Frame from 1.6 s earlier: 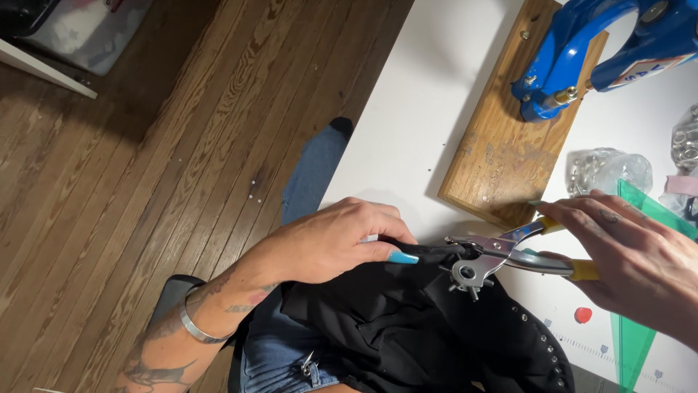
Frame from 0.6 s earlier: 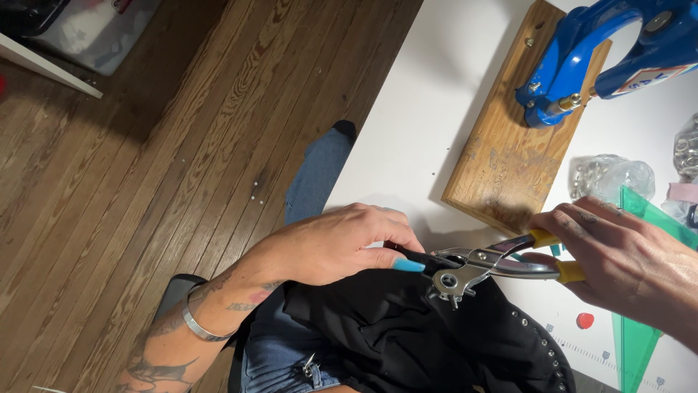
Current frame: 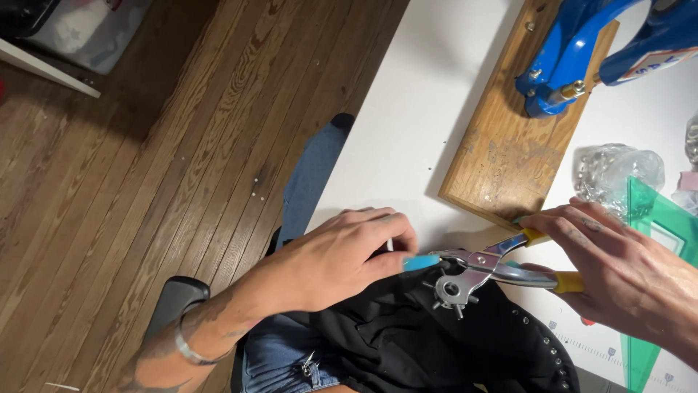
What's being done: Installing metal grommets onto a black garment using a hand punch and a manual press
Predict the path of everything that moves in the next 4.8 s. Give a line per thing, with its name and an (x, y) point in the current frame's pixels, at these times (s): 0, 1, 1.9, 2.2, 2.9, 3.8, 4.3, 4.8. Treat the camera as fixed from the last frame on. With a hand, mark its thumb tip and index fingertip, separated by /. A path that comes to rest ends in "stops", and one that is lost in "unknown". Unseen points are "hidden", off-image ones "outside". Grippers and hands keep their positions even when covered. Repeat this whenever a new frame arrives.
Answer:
black garment: (431, 333) (426, 337) (421, 339) (420, 341) (422, 340) (414, 339) stops
left hand: (411, 258)/(403, 256) (407, 255)/(407, 269) (404, 255)/(409, 262) (408, 256)/(409, 265) (408, 257)/(411, 265) (381, 274)/(395, 268) (385, 279)/(401, 278) (375, 275)/(393, 275)
right hand: (565, 272)/(533, 222) (546, 279)/(524, 233) (543, 281)/(522, 233) (546, 278)/(527, 238) (559, 277)/(529, 239) (544, 269)/(534, 239) (549, 281)/(522, 224) (535, 284)/(518, 221)

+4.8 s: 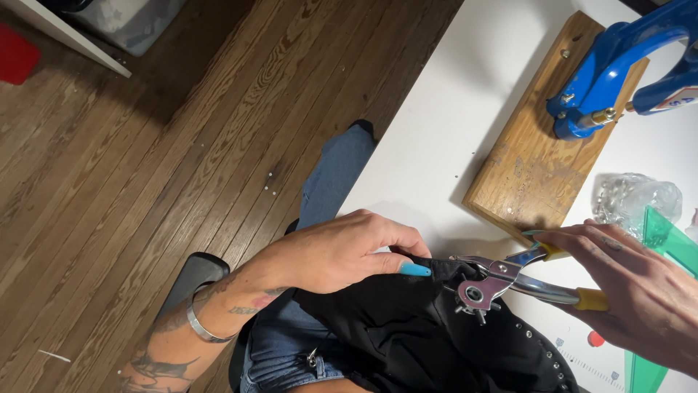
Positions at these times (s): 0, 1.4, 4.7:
black garment: (436, 333) (438, 339) (476, 346)
yellow-handled hole punch pliers: (506, 272) (491, 271) hidden
left hand: (408, 266)/(422, 269) (405, 268)/(410, 273) (463, 252)/(439, 254)
right hand: (553, 295)/(543, 233) (549, 285)/(531, 242) outside/(467, 316)

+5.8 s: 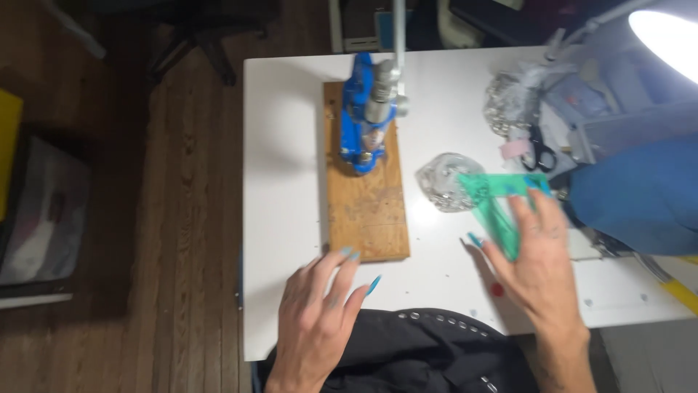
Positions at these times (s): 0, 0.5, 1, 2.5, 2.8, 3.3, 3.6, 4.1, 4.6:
green triangle ruler: (504, 207) (533, 176) (542, 185) stops
small clear bag of grommets: (450, 182) (454, 183) (445, 174) (463, 189) stops
blue grommet press on wooden base: (364, 151) (364, 151) (364, 151) (364, 151) (364, 151) (364, 151) (364, 151) (371, 182) (370, 194)
left hand: (368, 280)/(358, 259) (442, 207)/(450, 201) (434, 206)/(443, 208) (306, 309)/(314, 302) (319, 319)/(322, 309) (312, 314)/(309, 300) (342, 264)/(314, 213) (364, 286)/(326, 234) (345, 323)/(320, 289)
right hand: (488, 238)/(514, 196) (544, 218)/(553, 188) (469, 205)/(459, 195) (470, 168)/(472, 154) (374, 161)/(373, 154) (359, 158)/(365, 155) (390, 181)/(407, 140) (366, 259)/(390, 206) (394, 248)/(400, 217)

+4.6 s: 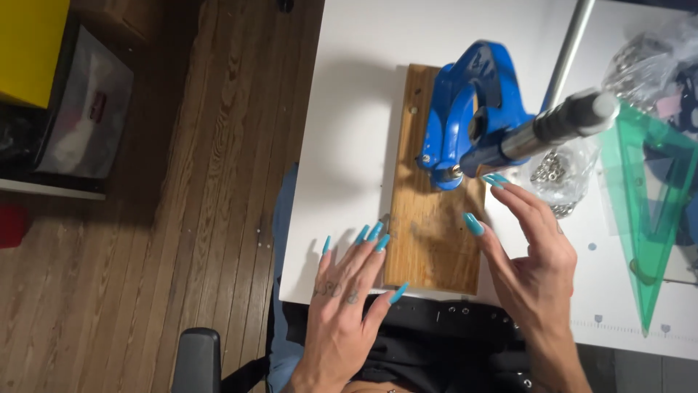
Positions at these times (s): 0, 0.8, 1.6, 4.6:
black garment: (436, 344) (436, 344) (431, 330) (426, 276)
blue grommet press on wooden base: (449, 158) (449, 158) (449, 158) (455, 121)
left hand: (396, 294)/(380, 252) (451, 385)/(452, 330) (468, 291)/(462, 292) (456, 177)/(459, 163)
right hand: (479, 226)/(497, 192) (506, 371)/(514, 370) (502, 273)/(472, 276) outside

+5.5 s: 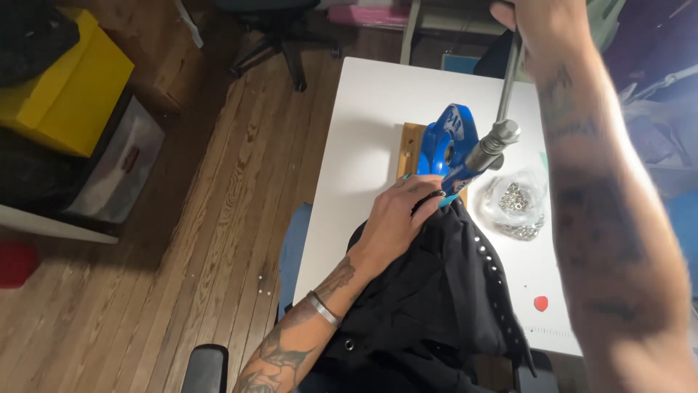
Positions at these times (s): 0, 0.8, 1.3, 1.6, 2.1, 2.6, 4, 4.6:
black garment: (431, 306) (426, 288) (432, 318) (455, 330) (448, 330) (444, 326) (427, 319) (425, 293)
left hand: (440, 198)/(442, 191) (397, 180)/(394, 197) (411, 252)/(401, 260) (418, 258)/(410, 260) (412, 261)/(403, 263) (411, 261)/(403, 261) (431, 232)/(422, 246) (418, 180)/(416, 192)
right hand: outside (471, 184)/(475, 208) (468, 244)/(489, 273) (541, 188)/(541, 216) (510, 155)/(514, 158) (501, 182)/(511, 184) (462, 237)/(459, 247) (461, 180)/(464, 195)

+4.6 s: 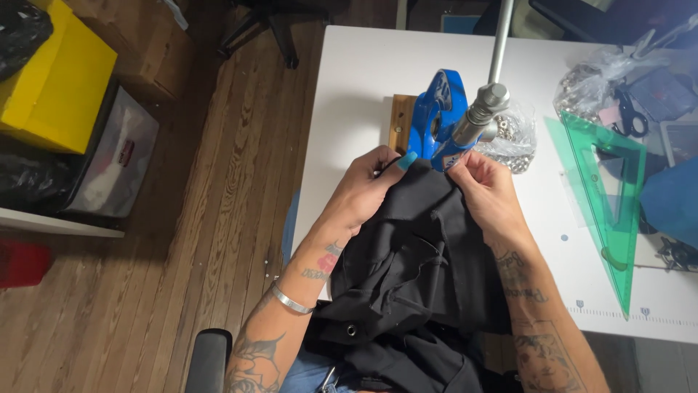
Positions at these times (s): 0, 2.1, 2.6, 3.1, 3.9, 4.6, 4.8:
black garment: (414, 278) (420, 279) (417, 274) (425, 283) (413, 261) (438, 293) (433, 295)
blue grommet press on wooden base: (431, 140) hidden hidden (415, 132) (428, 146) stops
left hand: (402, 160)/(401, 173) (436, 172)/(431, 163) (430, 170)/(428, 158) (430, 174)/(429, 159) (380, 152)/(377, 172) (392, 221)/(380, 223) (389, 223)/(378, 225)

